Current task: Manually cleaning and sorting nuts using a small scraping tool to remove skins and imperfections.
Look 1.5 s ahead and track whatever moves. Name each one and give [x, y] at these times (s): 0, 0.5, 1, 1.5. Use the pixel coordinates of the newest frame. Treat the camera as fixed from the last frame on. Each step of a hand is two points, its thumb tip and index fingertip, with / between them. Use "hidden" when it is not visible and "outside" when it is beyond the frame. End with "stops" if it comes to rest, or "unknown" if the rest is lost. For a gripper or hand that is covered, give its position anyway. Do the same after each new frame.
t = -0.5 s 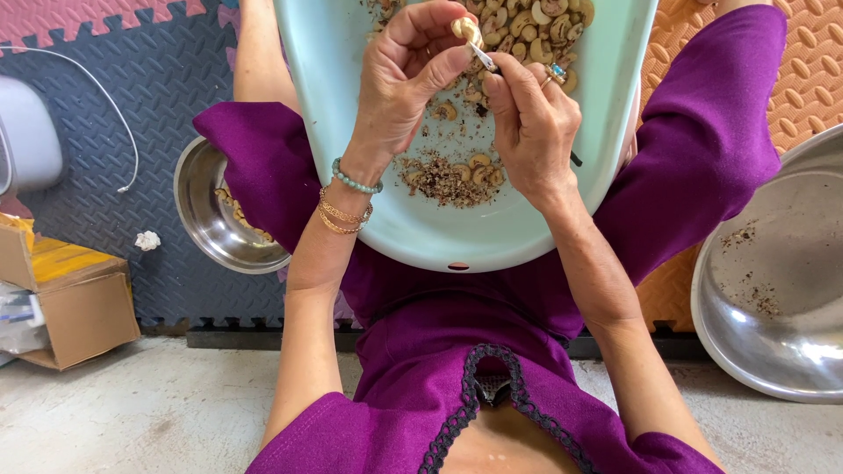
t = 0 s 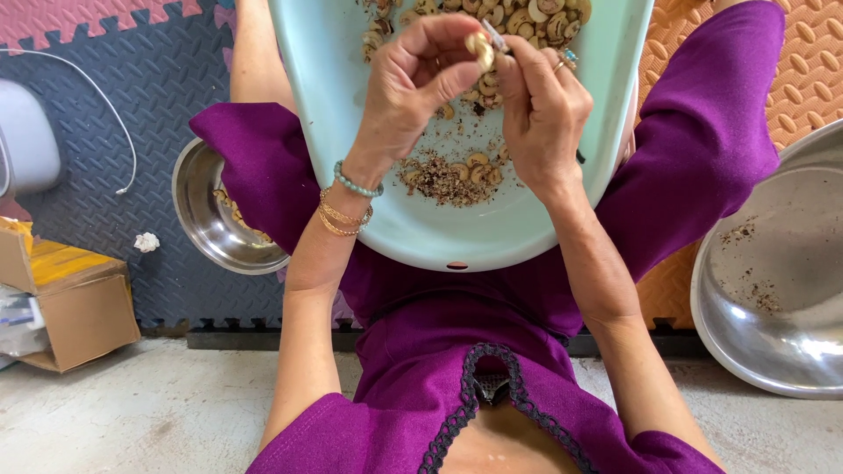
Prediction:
pale cashew nut: [481, 50] [468, 25] stops
small black-handled scraping knife: [512, 59] [503, 74] stops
left hand: [478, 79]/[474, 25] [460, 55]/[461, 10] stops
right hand: [497, 59]/[502, 37] [488, 69]/[490, 50] stops

